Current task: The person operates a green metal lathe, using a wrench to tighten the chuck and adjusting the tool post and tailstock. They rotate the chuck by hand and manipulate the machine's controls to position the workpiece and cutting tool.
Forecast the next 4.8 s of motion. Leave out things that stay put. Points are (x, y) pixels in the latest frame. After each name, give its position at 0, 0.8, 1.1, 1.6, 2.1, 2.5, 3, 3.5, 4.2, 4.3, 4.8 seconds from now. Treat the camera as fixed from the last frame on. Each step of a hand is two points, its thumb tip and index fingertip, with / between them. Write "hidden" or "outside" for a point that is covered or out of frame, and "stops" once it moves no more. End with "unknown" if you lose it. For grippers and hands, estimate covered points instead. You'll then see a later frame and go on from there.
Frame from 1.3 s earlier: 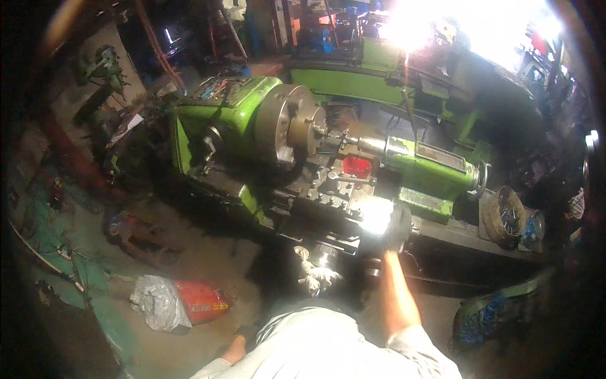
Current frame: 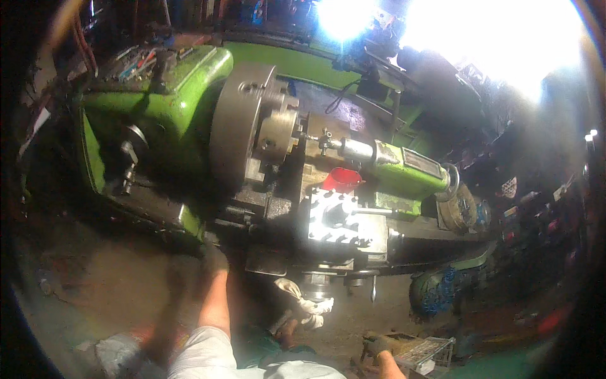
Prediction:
small red-handled brush: hidden hidden hidden hidden (353, 175) (351, 177) (358, 174) (334, 132) (307, 129) (311, 130) (310, 123)
left hand: (217, 248)/(205, 239) (234, 302)/(230, 299) (251, 262)/(245, 252) (343, 216)/(340, 196) (336, 209)/(333, 193) (336, 214)/(336, 197) (346, 213)/(343, 198) (347, 215)/(344, 199) (347, 219)/(345, 205) stops
right hand: (362, 341)/(365, 339) (386, 195)/(387, 185) (355, 183)/(352, 180) (345, 178)/(340, 175) (366, 176)/(364, 174) (369, 178)/(367, 177) (375, 171)/(369, 172) (358, 127)/(355, 124) (316, 120)/(311, 119) (319, 122)/(314, 121) (312, 113)/(310, 112)

